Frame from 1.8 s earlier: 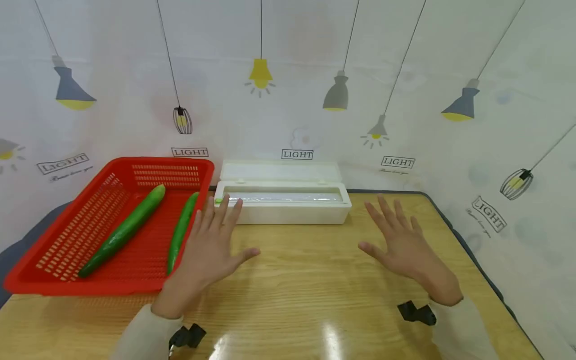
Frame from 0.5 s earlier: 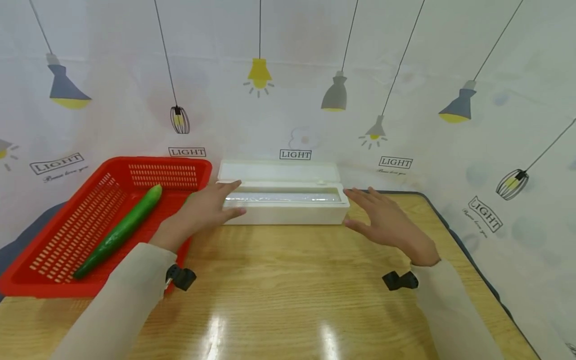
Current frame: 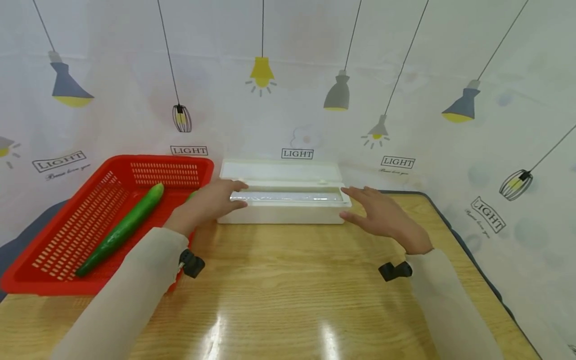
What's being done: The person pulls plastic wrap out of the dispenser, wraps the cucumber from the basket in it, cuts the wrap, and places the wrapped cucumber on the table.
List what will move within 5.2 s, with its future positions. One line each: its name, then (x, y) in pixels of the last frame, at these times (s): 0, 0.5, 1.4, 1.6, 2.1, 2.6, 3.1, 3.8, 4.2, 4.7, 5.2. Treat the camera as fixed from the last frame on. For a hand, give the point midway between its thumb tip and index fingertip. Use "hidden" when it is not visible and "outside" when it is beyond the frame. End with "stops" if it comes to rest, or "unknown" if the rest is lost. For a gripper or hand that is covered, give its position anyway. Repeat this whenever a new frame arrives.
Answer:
clear plastic wrap: (284, 198) (284, 198) (285, 197) (283, 197) (284, 197) (283, 196) (282, 194) (283, 191) (283, 188) (282, 184) (282, 180)
left hand: (250, 196) (248, 198) (242, 190) (243, 191) (244, 192) (244, 193) (244, 182) (242, 177) (241, 175) (237, 168) (235, 157)
right hand: (340, 202) (338, 198) (328, 195) (325, 194) (324, 194) (322, 194) (321, 195) (325, 186) (327, 181) (329, 173) (334, 164)

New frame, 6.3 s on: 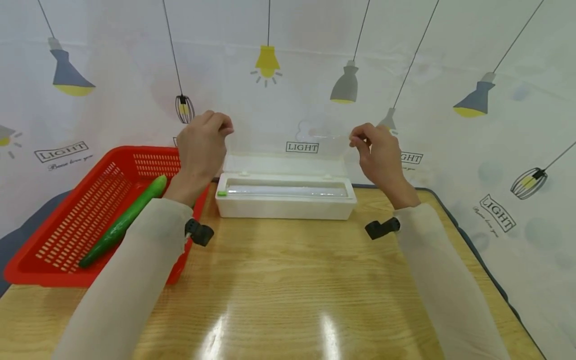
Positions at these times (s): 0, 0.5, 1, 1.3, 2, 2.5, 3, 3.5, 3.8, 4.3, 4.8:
clear plastic wrap: (288, 163) (290, 156) (290, 154) (290, 154) (292, 154) (291, 187) (291, 235) (290, 250) (290, 257) stops
left hand: (235, 128) (233, 117) (233, 105) (230, 103) (224, 100) (216, 173) (221, 268) (241, 297) (242, 306) (239, 312) unknown
right hand: (349, 139) (353, 128) (360, 119) (365, 116) (377, 118) (387, 177) (382, 252) (372, 289) (356, 300) (343, 297) (340, 306)

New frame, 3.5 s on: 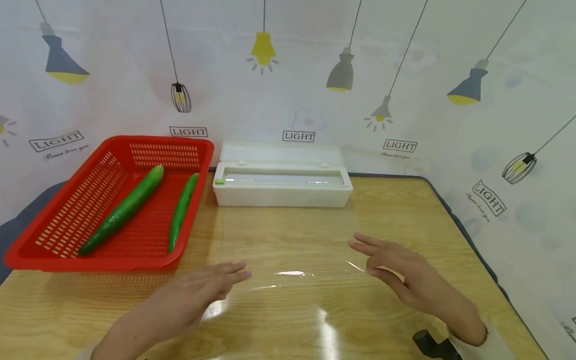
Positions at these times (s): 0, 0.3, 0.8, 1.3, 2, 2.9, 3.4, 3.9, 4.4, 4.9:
clear plastic wrap: (288, 235) (287, 243) (285, 243) stops
left hand: (241, 279) (241, 290) (239, 296) unknown
right hand: (367, 270) (352, 282) (339, 281) (336, 290) (336, 294) stops

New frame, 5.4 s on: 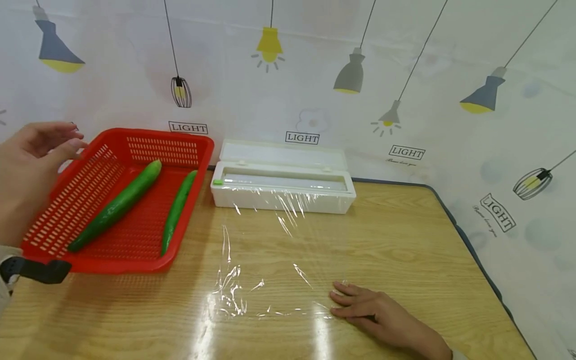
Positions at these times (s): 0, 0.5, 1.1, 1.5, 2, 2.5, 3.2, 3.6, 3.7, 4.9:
large green cucumber: (119, 206) (119, 206) (119, 206) (119, 206) (123, 203) (121, 194) (118, 182) (117, 178) (116, 175) (188, 153)
left hand: (90, 134) (91, 116) (116, 150) (130, 164) (138, 186) unknown

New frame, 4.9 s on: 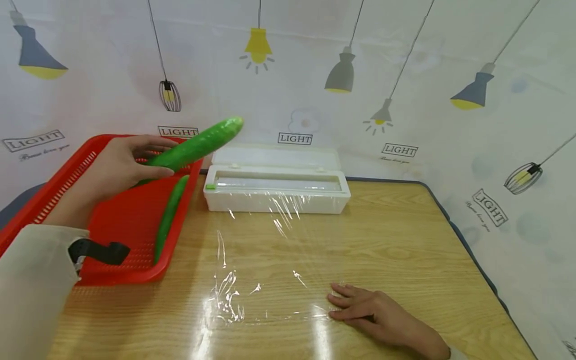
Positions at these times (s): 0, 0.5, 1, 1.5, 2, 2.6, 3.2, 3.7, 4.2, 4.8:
large green cucumber: (176, 158) (221, 179) (252, 211) (276, 244) (282, 260) (282, 267) (283, 275) (283, 276) (283, 280) (284, 285)
left hand: (182, 160) (214, 184) (244, 213) (272, 242) (282, 257) (282, 263) (282, 270) (281, 272) (275, 273) (272, 274)

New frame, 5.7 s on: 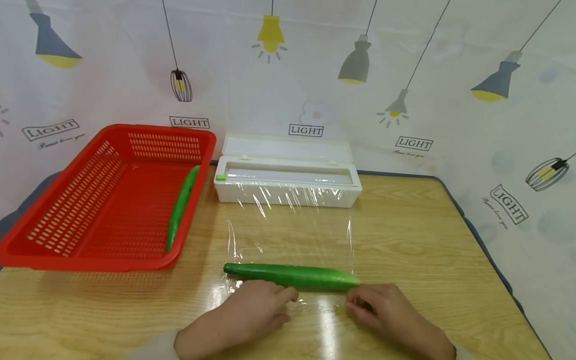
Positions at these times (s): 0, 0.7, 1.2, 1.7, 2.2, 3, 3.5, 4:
clear plastic wrap: (289, 247) (289, 245) (289, 242) (289, 241) (290, 237) (291, 232) stops
large green cucumber: (292, 277) (293, 269) (293, 258) stops
left hand: (292, 300) (280, 291) (243, 288) (239, 275) (245, 241) (247, 230) (246, 233) (242, 234)
right hand: (345, 300) (350, 292) (347, 295) (351, 283) (350, 259) (344, 240) stops

